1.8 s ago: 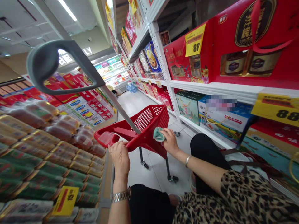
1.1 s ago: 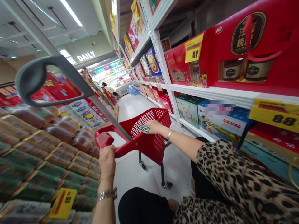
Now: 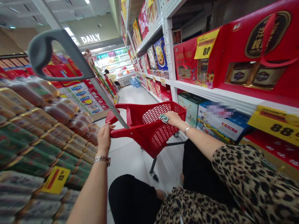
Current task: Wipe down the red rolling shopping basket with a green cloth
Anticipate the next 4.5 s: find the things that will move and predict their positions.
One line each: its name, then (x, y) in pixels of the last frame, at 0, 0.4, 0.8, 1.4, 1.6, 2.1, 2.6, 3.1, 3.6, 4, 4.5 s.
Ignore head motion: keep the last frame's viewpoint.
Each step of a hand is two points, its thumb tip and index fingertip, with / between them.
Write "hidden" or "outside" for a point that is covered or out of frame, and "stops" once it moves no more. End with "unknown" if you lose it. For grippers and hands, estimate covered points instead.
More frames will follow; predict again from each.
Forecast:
red rolling shopping basket: (149, 127) (150, 126) (149, 128) (147, 129) (146, 129) stops
green cloth: (164, 118) (177, 112) (179, 113) (158, 127) (148, 136) (154, 132) (157, 126) (152, 143) (145, 142) (145, 148) (162, 158)
right hand: (167, 118)/(164, 118) (178, 112)/(177, 112) (180, 114)/(177, 112) (161, 132)/(156, 125) (152, 139)/(145, 136) (160, 133)/(153, 130) (161, 128)/(157, 121) (157, 147)/(149, 144) (152, 144)/(145, 141) (149, 148)/(142, 148) (165, 155)/(162, 158)

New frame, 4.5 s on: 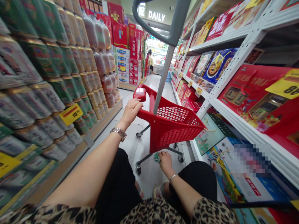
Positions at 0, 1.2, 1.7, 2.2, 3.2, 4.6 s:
red rolling shopping basket: (167, 123) (165, 124) (164, 123) (164, 123) (164, 123) (161, 121)
green cloth: (157, 157) (198, 135) (152, 142) (170, 144) (167, 144) (191, 126)
left hand: (140, 103)/(141, 110) (135, 103)/(133, 107) (135, 104)/(133, 107) (131, 103)/(130, 107) (131, 104)/(130, 107) (129, 98)/(130, 101)
right hand: (162, 157)/(158, 157) (201, 140)/(199, 133) (151, 145)/(148, 145) (170, 145)/(167, 144) (171, 147)/(166, 142) (194, 130)/(189, 124)

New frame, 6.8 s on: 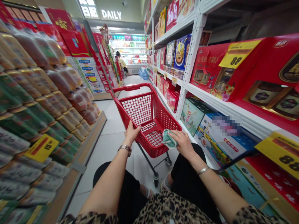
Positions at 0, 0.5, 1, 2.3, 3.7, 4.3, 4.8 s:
green cloth: (168, 139) (164, 139) (147, 145) (141, 152) (168, 154) (141, 160) (160, 161)
right hand: (173, 138)/(167, 135) (169, 139)/(162, 135) (149, 147)/(144, 146) (142, 160)/(137, 160) (173, 154)/(167, 151) (139, 164)/(138, 163) (160, 159)/(158, 159)

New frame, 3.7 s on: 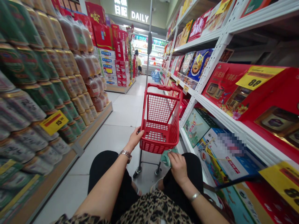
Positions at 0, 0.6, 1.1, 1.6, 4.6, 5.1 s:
green cloth: (167, 157) (140, 157) (158, 162) (178, 158) (176, 131) (176, 117)
right hand: (172, 158)/(167, 154) (137, 159)/(137, 159) (159, 160)/(156, 160) (186, 162)/(178, 152) (178, 134)/(177, 126) (178, 120)/(177, 114)

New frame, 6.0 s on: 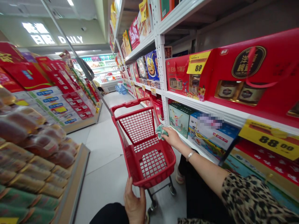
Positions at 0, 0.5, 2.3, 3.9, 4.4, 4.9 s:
red rolling shopping basket: (145, 145) (147, 147) (148, 138) (144, 143) stops
green cloth: (161, 131) (165, 142) (154, 152) (164, 130) (154, 150) (139, 179)
left hand: (139, 185)/(131, 179) (139, 186)/(129, 180) (136, 168)/(126, 163) (124, 176)/(116, 169) stops
right hand: (162, 135)/(160, 130) (168, 146)/(164, 140) (155, 159)/(152, 151) (165, 136)/(162, 130) (155, 159)/(150, 153) (137, 194)/(135, 186)

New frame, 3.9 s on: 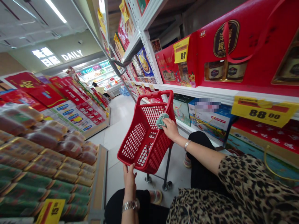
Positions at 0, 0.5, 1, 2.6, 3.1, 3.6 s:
green cloth: (162, 121) (153, 139) (143, 163) (152, 156) (159, 142) (167, 122)
left hand: (133, 163)/(126, 159) (132, 164)/(125, 159) (132, 163)/(124, 159) (129, 166)/(121, 162) unknown
right hand: (162, 126)/(159, 122) (155, 147)/(151, 142) (143, 174)/(140, 168) (153, 160)/(150, 161) (165, 142)/(157, 140) (172, 124)/(165, 123)

